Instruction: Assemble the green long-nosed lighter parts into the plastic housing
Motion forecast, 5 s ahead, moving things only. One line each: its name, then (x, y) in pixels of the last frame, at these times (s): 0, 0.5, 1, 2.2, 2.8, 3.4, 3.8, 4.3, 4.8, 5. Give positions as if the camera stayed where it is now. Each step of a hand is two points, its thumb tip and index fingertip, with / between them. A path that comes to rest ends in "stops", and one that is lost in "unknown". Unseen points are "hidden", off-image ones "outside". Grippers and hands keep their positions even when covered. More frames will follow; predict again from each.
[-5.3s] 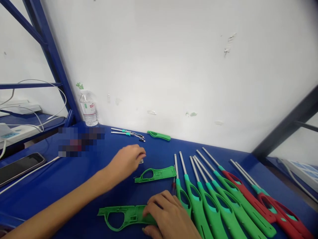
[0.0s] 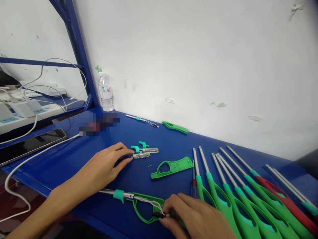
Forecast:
green lighter housing half: hidden hidden (156, 206) (158, 216) (159, 216) stops
metal nozzle tube with teal collar and wires: hidden hidden (123, 194) (94, 186) stops
teal plastic trigger: (135, 149) (135, 149) (132, 149) (149, 207) (151, 207) (152, 208) (152, 207) stops
left hand: (133, 157)/(134, 154) (133, 152)/(133, 144) (131, 148)/(126, 148) (136, 199)/(142, 213) (138, 199)/(142, 214) (139, 199)/(143, 215) (139, 199)/(145, 214) (140, 198)/(145, 213) (141, 197)/(146, 212) (141, 196)/(148, 211)

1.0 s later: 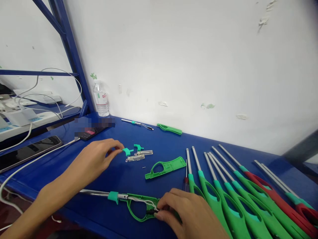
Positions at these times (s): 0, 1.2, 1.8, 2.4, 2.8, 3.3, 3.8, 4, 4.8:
green lighter housing half: (151, 206) (153, 216) stops
metal nozzle tube with teal collar and wires: (118, 197) (89, 190) stops
teal plastic trigger: (128, 152) (144, 208) (146, 208) (147, 209) (147, 208) (147, 206) (148, 206) (148, 206) (148, 203)
left hand: (126, 151)/(121, 152) (131, 200)/(137, 214) (134, 201)/(137, 215) (134, 201)/(138, 216) (134, 201)/(140, 215) (135, 200)/(140, 214) (136, 198)/(141, 212) (136, 197)/(142, 211) (137, 194)/(143, 204)
right hand: (166, 210)/(156, 215) (167, 207)/(161, 212) (164, 206)/(160, 212) (164, 205)/(161, 211) (165, 204)/(160, 210) (163, 205)/(161, 211) (163, 201)/(160, 212) (166, 202)/(162, 214) (162, 201)/(162, 211)

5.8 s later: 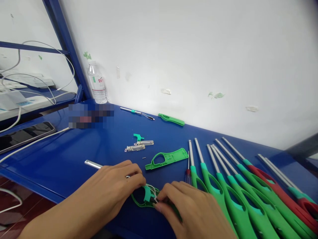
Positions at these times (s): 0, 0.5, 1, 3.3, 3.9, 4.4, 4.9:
green lighter housing half: (152, 202) (153, 202) (154, 196) (159, 198) (160, 197) (159, 197) (165, 197)
metal nozzle tube with teal collar and wires: (98, 167) (97, 166) (99, 167) (131, 182) (135, 182) (126, 180) (128, 175)
left hand: (127, 181)/(145, 190) (140, 188)/(146, 190) (134, 193)/(144, 200) unknown
right hand: (167, 199)/(161, 207) (165, 199)/(163, 210) (163, 197)/(162, 210) (170, 195)/(162, 208) (172, 193)/(168, 208) (168, 192)/(163, 203) (164, 178)/(160, 172)

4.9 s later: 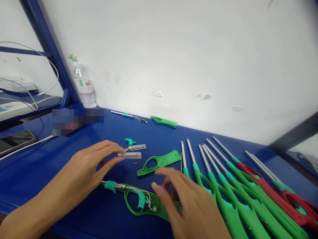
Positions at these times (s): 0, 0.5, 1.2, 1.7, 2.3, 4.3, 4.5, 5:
metal nozzle tube with teal collar and wires: (117, 187) (117, 187) (117, 187) (117, 187) (117, 187) (117, 187) (90, 179) (91, 179)
clear plastic gas tank: (131, 155) (155, 173) (161, 170) (156, 175) (155, 175) (163, 178) (173, 167) (192, 167)
small metal valve lever: (120, 155) (114, 158) (123, 160) (141, 170) (140, 171) (146, 173) (161, 162) (183, 164)
left hand: (125, 157)/(126, 154) (118, 155)/(119, 149) (123, 159)/(122, 165) (134, 169)/(140, 174) (135, 166)/(141, 174) (138, 169)/(148, 168) (136, 183)/(146, 187) (123, 190)/(150, 190)
right hand: (157, 184)/(153, 178) (155, 173)/(150, 176) (164, 170)/(154, 165) (156, 176)/(146, 172) (155, 178)/(145, 171) (167, 179)/(153, 163) (179, 169)/(166, 161) (173, 166)/(179, 170)

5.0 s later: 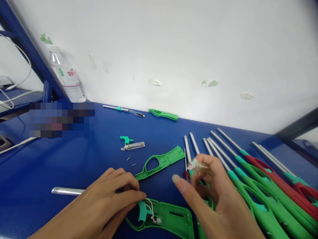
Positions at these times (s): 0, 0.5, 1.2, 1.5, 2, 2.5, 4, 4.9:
green lighter housing half: (159, 216) (161, 212) (162, 212) (162, 210) (162, 210) (162, 211) (159, 207) (158, 208)
metal nozzle tube with teal collar and wires: (77, 192) (78, 193) (79, 194) (78, 195) (78, 195) (81, 194) (84, 193) (84, 193)
teal plastic trigger: (143, 210) (145, 208) (148, 206) (149, 205) (149, 205) (149, 206) (147, 200) (147, 202)
clear plastic gas tank: (200, 168) (192, 223) (181, 220) (179, 219) (179, 221) (179, 223) (172, 228) (175, 224)
small metal valve lever: (190, 166) outside (178, 234) (175, 234) (175, 236) (175, 237) outside (168, 237)
left hand: (119, 198)/(151, 195) (131, 184)/(149, 200) (138, 182)/(150, 200) (142, 181)/(151, 200) (145, 180)/(150, 198) (139, 181)/(148, 200) (134, 182)/(148, 197) (134, 183)/(150, 197)
right hand: (178, 170)/(185, 173) (168, 185)/(160, 200) (169, 192)/(156, 202) (167, 189)/(159, 201) (166, 190)/(161, 203) (169, 191)/(160, 206) (184, 200)/(161, 206) (179, 190)/(164, 209)

